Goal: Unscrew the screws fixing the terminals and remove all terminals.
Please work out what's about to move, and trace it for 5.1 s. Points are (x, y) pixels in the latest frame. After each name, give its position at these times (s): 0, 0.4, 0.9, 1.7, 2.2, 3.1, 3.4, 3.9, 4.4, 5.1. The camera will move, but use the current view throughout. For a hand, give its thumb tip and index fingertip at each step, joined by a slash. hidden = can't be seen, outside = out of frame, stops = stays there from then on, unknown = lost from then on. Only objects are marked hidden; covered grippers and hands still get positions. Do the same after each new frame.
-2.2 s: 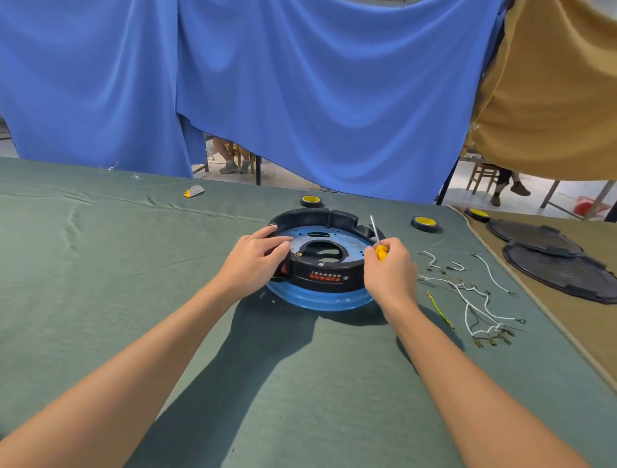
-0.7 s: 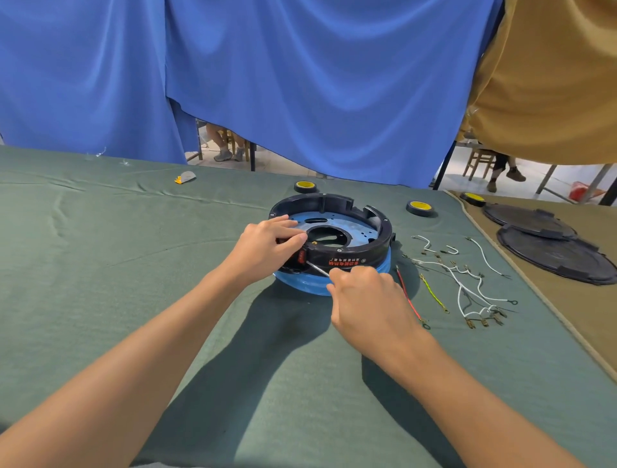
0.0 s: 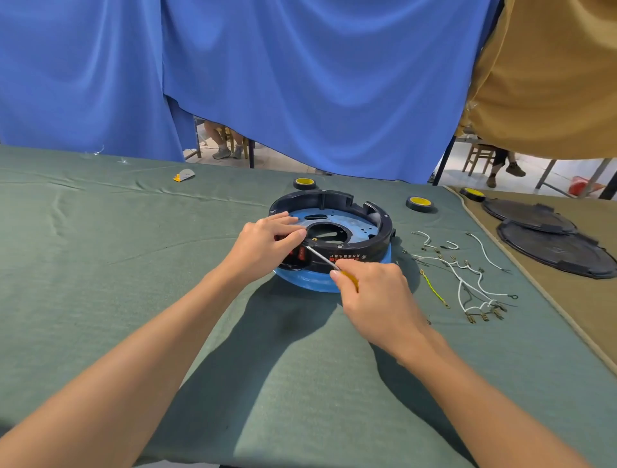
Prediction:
yellow-handled screwdriver: (342, 273) (337, 276) (331, 281) (339, 274) (339, 282) (335, 275) (361, 230) (341, 231) (336, 228) (340, 221)
left hand: (301, 228)/(309, 228) (302, 229)/(308, 227) (298, 229)/(306, 224) (296, 228)/(305, 224) (298, 229)/(304, 221) (298, 238)/(306, 220) (295, 233)/(306, 222) (296, 224)/(297, 213) (295, 220)/(297, 205) (293, 218)/(287, 205)
right hand: (336, 268)/(343, 285) (331, 276)/(338, 287) (336, 307)/(333, 283) (338, 275)/(334, 287) (334, 278)/(342, 294) (335, 282)/(343, 287) (351, 225)/(348, 231) (347, 222)/(330, 225) (341, 222)/(323, 229) (344, 224)/(324, 226)

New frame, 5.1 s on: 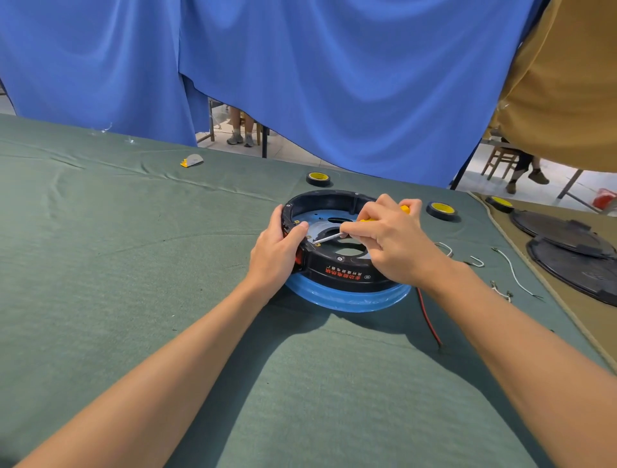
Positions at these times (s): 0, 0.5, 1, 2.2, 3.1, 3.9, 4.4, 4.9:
round black and blue appliance base: (346, 251) (345, 250) (346, 249) (347, 279) (350, 283) (349, 280) stops
yellow-handled screwdriver: (357, 229) (349, 254) (372, 222) (334, 253) (332, 258) (331, 257) (326, 254) (366, 242)
left hand: (303, 221)/(298, 205) (301, 225)/(315, 215) (317, 230)/(303, 217) (293, 227)/(305, 217) (294, 228)/(298, 213) stops
right hand: (361, 232)/(338, 233) (353, 255)/(348, 253) (373, 223)/(367, 230) (334, 250)/(347, 268) (327, 251)/(320, 260) (328, 251)/(335, 275) (330, 250)/(332, 266) (384, 266)/(382, 277)

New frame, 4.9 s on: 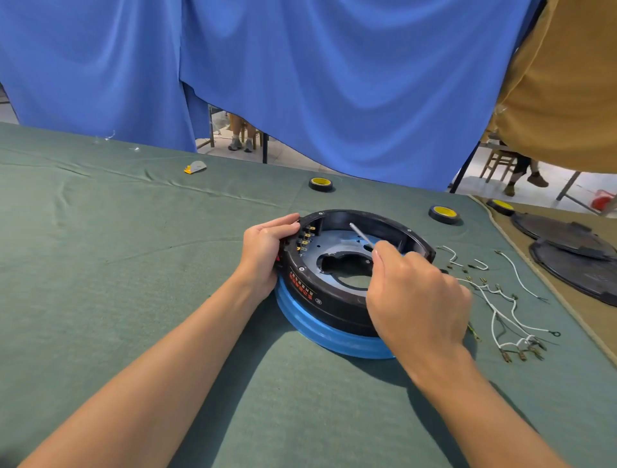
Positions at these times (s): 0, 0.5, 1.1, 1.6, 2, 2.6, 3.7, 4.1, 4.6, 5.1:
round black and blue appliance base: (352, 283) (330, 255) (353, 257) (352, 256) (351, 256) (349, 254) (350, 257) (327, 245) (314, 247) (308, 249)
yellow-handled screwdriver: (373, 246) (386, 209) (346, 302) (345, 297) (337, 294) (346, 289) (374, 288) (380, 255) (402, 265) (391, 293)
black rocker switch with red button: hidden (278, 261) (312, 271) (311, 270) (311, 268) (310, 264) (306, 270) (320, 266) (363, 265) (383, 252)
black rocker switch with red button: hidden (273, 251) (289, 258) (303, 263) (304, 261) hidden hidden (309, 258) (346, 262) (371, 255)
left hand: (297, 230)/(301, 216) (275, 229)/(269, 211) (304, 237)/(311, 224) (302, 237)/(319, 228) (303, 238)/(321, 227) (302, 236)/(315, 223) (309, 233)/(322, 225) (298, 237)/(307, 231) (325, 256)/(313, 254) (354, 251)/(340, 248)
right hand: (391, 270)/(391, 281) (404, 234)/(400, 233) (345, 299)/(358, 316) (350, 304)/(359, 313) (348, 298)/(361, 309) (350, 290)/(361, 301) (364, 281)/(363, 303) (377, 246)/(377, 271) (402, 278)/(391, 274) (393, 289)/(387, 286)

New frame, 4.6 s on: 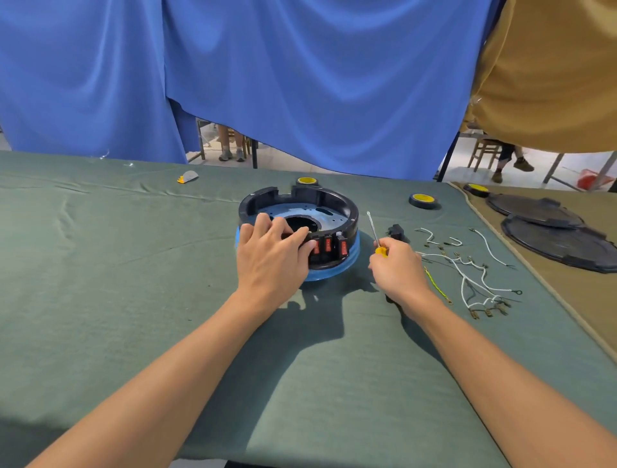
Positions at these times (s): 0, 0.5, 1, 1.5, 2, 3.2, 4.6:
round black and blue appliance base: (298, 234) (293, 237) (292, 237) (293, 236) (292, 237) (284, 231) (284, 232)
yellow-handled screwdriver: (379, 245) (370, 270) (385, 267) (383, 263) (366, 270) (374, 247) (395, 238)
black rocker switch with red button: (342, 246) (360, 234) (363, 233) (364, 230) (365, 245) (370, 255) (378, 258)
black rocker switch with red button: (328, 245) (349, 237) (350, 237) (351, 237) (350, 237) (331, 239) (331, 239)
left hand: (308, 241)/(298, 241) (333, 234)/(322, 234) (332, 233)/(322, 233) (331, 233)/(323, 231) (333, 234)/(323, 233) (309, 238)/(309, 230) (309, 238)/(309, 232)
right hand: (379, 256)/(371, 255) (370, 265)/(367, 265) (388, 269)/(388, 284) (389, 264)/(387, 280) (364, 266)/(361, 271) (375, 264)/(360, 244) (378, 237)/(384, 240)

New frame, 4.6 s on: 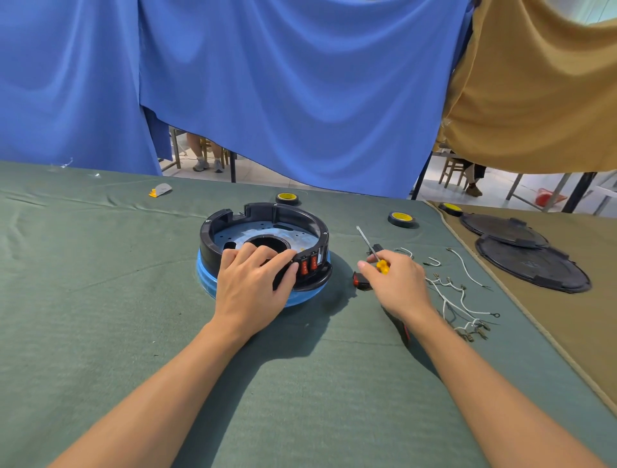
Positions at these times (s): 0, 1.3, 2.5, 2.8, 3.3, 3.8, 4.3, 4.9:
round black and blue appliance base: (264, 255) (272, 260) (291, 287) (297, 286) (307, 290) stops
yellow-handled screwdriver: (378, 261) (321, 272) (280, 269) (283, 266) (291, 267) (283, 273) stops
black rocker switch with red button: (313, 262) (251, 276) (219, 274) hidden hidden hidden hidden hidden
left hand: (291, 262)/(291, 255) (225, 247)/(210, 239) (227, 232)/(252, 239) (238, 240)/(254, 232) (254, 235)/(270, 229) (256, 237)/(273, 229) (255, 237)/(268, 230) (257, 238)/(274, 232)
right hand: (361, 260)/(367, 262) (309, 278)/(299, 257) (277, 263)/(261, 264) (277, 262)/(262, 261) (289, 262)/(293, 279) (282, 270)/(299, 281) stops

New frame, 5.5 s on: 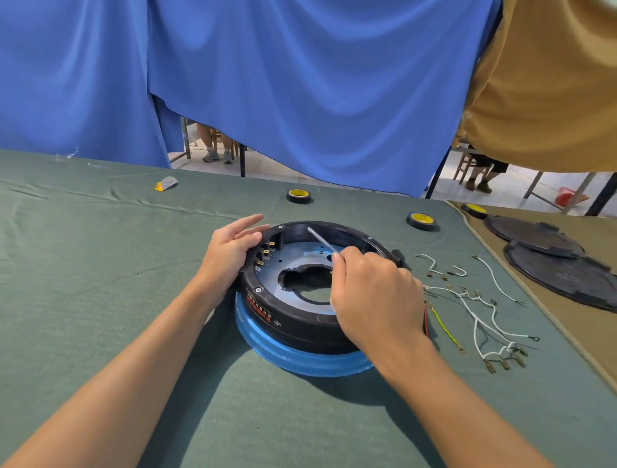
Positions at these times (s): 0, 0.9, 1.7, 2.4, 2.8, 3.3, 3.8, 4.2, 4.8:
round black and blue appliance base: (316, 297) (294, 274) (304, 273) (299, 268) stops
yellow-handled screwdriver: (337, 254) (361, 236) (297, 323) (296, 302) (299, 315) (282, 313) (292, 317) (302, 298) (330, 300)
black rocker switch with red button: hidden (242, 282) (256, 285) (254, 283) (255, 289) (251, 290) (249, 289) (244, 293) (263, 359)
left hand: (256, 238)/(263, 218) (225, 252)/(244, 231) (236, 252)/(265, 251) (235, 253)/(262, 247) (235, 251)/(260, 247) (237, 251)/(261, 246) (240, 250)/(255, 243) (235, 254)/(256, 245) (253, 254)/(264, 249)
right hand: (342, 264)/(352, 283) (356, 244)/(366, 250) (293, 324)/(302, 347) (297, 302)/(312, 318) (296, 314)/(313, 329) (283, 310)/(298, 323) (281, 310)/(296, 330) (290, 290)/(300, 314) (314, 297)/(325, 313)

